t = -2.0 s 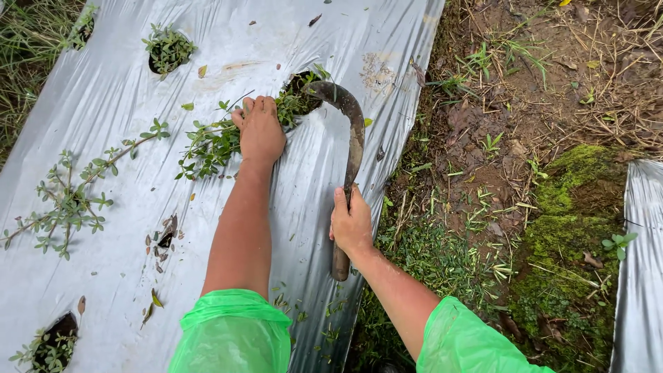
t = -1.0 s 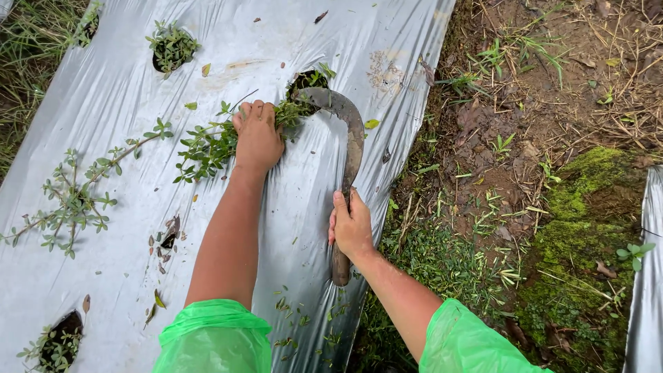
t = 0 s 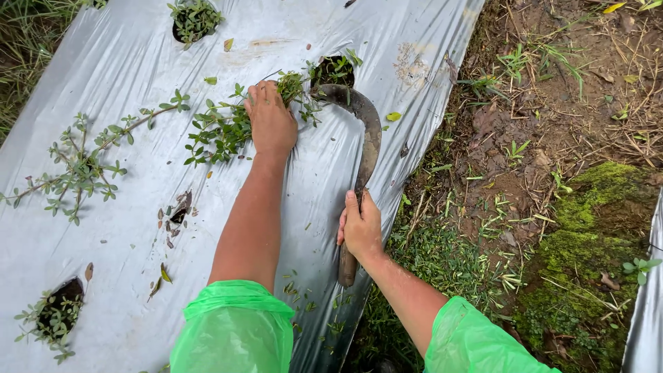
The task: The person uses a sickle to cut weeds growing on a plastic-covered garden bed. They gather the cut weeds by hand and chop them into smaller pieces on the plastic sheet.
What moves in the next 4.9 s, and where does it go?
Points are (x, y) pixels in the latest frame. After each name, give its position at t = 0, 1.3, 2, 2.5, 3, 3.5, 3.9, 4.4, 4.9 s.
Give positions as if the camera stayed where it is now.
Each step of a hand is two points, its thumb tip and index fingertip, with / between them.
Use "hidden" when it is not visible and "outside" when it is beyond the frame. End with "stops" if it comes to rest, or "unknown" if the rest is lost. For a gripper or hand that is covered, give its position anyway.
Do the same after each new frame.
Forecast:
curved sickle with wooden handle: (367, 168) (233, 187) (185, 188) (152, 196) (142, 204) (144, 206) (145, 203) (145, 211) (162, 215)
bunch of leafy green weeds: (240, 122) (96, 190) (84, 222) (75, 232) (77, 233) (69, 237) (81, 231) (85, 230) outside
left hand: (286, 106)/(270, 81) (134, 163)/(131, 148) (105, 189)/(100, 173) (105, 194)/(81, 183) (105, 195)/(85, 185) (103, 197)/(75, 189) (107, 200)/(97, 190) (111, 203)/(103, 191) outside
right hand: (351, 193)/(342, 207) (230, 221)/(226, 231) (190, 218)/(192, 232) (154, 218)/(164, 235) (148, 224)/(158, 243) (149, 227)/(156, 246) (149, 226)/(154, 244) (151, 233)/(156, 251) (167, 246)/(177, 258)

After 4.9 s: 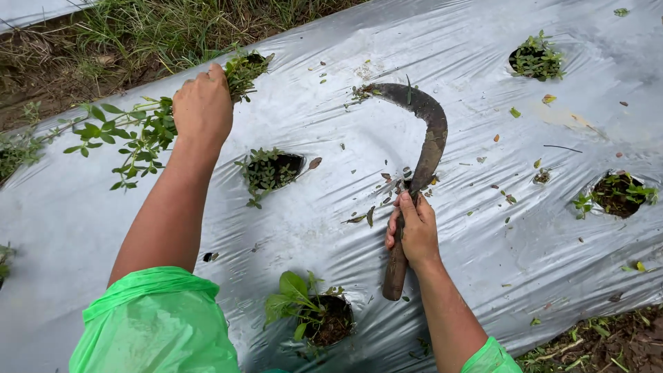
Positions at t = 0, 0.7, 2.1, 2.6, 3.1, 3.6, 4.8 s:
curved sickle with wooden handle: (425, 171) (381, 224) (354, 243) (343, 249) (340, 258) (344, 286) (298, 305)
bunch of leafy green weeds: (171, 116) (245, 208) (210, 180) (201, 192) (213, 199) (191, 213) (198, 306)
left hand: (209, 92)/(211, 70) (296, 195)/(309, 176) (255, 179)/(260, 174) (245, 185)/(252, 173) (250, 188)/(257, 178) (233, 204)/(246, 185) (237, 313)/(237, 303)
right hand: (405, 193)/(396, 206) (367, 249)/(359, 263) (337, 269)/(331, 281) (328, 274)/(320, 287) (325, 284)/(316, 297) (326, 315)/(317, 328) (269, 354)/(275, 344)

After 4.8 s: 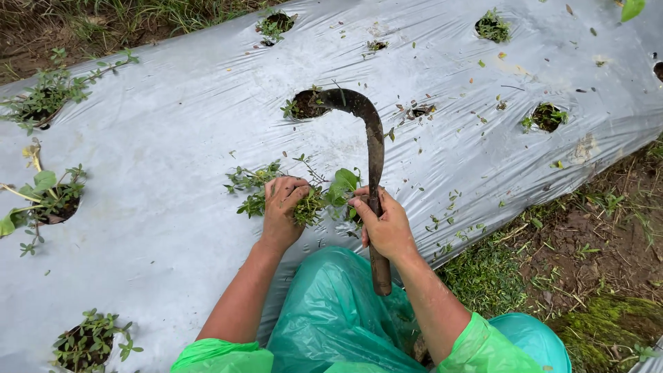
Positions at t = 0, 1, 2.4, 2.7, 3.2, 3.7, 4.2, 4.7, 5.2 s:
curved sickle with wooden handle: (375, 166) (202, 258) (174, 292) (148, 309) (169, 281) (136, 291) (162, 279) (154, 306) (167, 304)
bunch of leafy green weeds: (280, 195) (180, 348) (106, 361) (105, 367) (109, 362) (107, 369) outside outside (132, 358)
left hand: (308, 201)/(313, 187) (202, 327)/(173, 312) (111, 328)/(101, 331) (108, 327)/(103, 332) (106, 327)/(102, 332) (106, 333)/(109, 342) (106, 356)/(101, 353) (133, 357)/(127, 351) (150, 328)/(124, 311)
right hand: (357, 202)/(357, 199) (211, 300)/(203, 294) (188, 323)/(182, 323) (171, 324)/(185, 324) (189, 289)/(209, 293) (154, 300)/(183, 298) (183, 285)/(206, 289) (182, 319)/(204, 322) (187, 327)/(199, 340)

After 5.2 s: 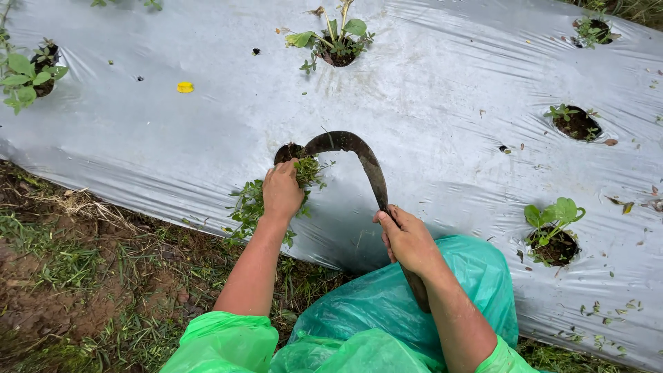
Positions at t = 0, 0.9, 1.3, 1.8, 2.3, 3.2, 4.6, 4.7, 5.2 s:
curved sickle with wooden handle: (377, 184) (351, 197) (358, 199) (353, 203) (393, 198) (411, 201) outside outside outside
bunch of leafy green weeds: (275, 195) (274, 208) (264, 207) (265, 207) (284, 188) (279, 189) (616, 318) (610, 316) (636, 287)
left hand: (297, 185)/(295, 159) (283, 211)/(272, 186) (272, 203)/(264, 191) (273, 205)/(271, 186) (298, 167)/(286, 171) (291, 171)/(275, 173) (658, 329)/(644, 326) (652, 316)/(643, 315) outside/(659, 286)
right hand: (381, 213)/(374, 228) (355, 221)/(357, 249) (367, 227)/(372, 247) (360, 228)/(364, 255) (391, 226)/(380, 233) (407, 230)/(394, 234) (662, 336)/(657, 334) outside outside

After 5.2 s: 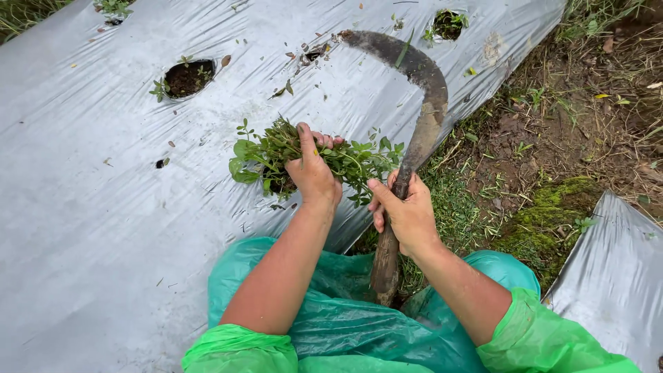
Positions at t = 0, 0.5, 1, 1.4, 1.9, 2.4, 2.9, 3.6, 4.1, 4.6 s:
curved sickle with wooden handle: (422, 145) (435, 138) (415, 133) (402, 131) (403, 130) (426, 122) (417, 123) (442, 130) (383, 147) (398, 140)
bunch of leafy green weeds: (316, 161) (344, 158) (365, 154) (364, 161) (361, 161) (373, 166) (378, 172) (360, 164) (366, 191) (362, 189)
left hand: (300, 124)/(325, 142) (331, 132)/(330, 157) (373, 146)/(368, 145) (378, 158)/(387, 166) (364, 149)/(355, 158) (371, 147)/(366, 157) (403, 188)/(371, 180) (362, 177)/(356, 185) (368, 205)/(363, 193) (377, 206)/(349, 201)
right hand: (371, 179)/(385, 187) (375, 164)/(387, 175) (385, 171)/(389, 175) (388, 184)/(389, 174) (379, 178)/(389, 172) (387, 161)/(404, 161) (386, 163)/(403, 161) (405, 154)/(418, 163) (379, 165)/(364, 149) (376, 165)/(362, 153)

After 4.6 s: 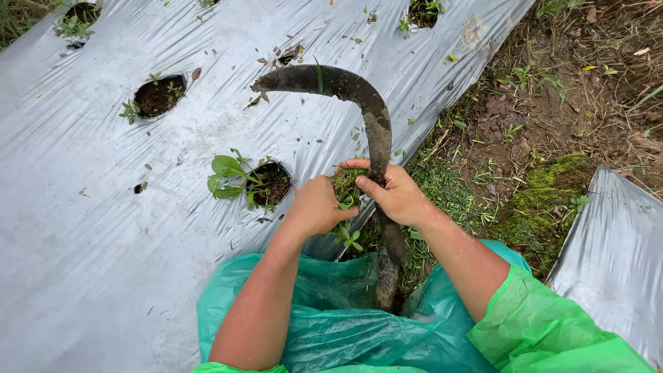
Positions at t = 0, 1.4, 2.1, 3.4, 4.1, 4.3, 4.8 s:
curved sickle with wooden handle: (379, 145) (389, 155) (389, 144) (357, 202) (367, 188) (372, 184) (375, 176)
bunch of leafy green weeds: (348, 197) (338, 172) (366, 190) (322, 180) (343, 178) (344, 176) (332, 178)
left hand: (366, 212)/(337, 209) (343, 164)/(343, 151) (378, 211)/(361, 180) (327, 177)/(312, 168) (347, 181)/(331, 164) (351, 182)/(337, 168) (347, 179)/(325, 163)
right hand: (358, 172)/(344, 161) (374, 170)/(356, 156) (376, 171)/(377, 175) (396, 217)/(396, 222) (390, 197)/(405, 216) (400, 194)/(415, 213) (403, 197)/(414, 209)

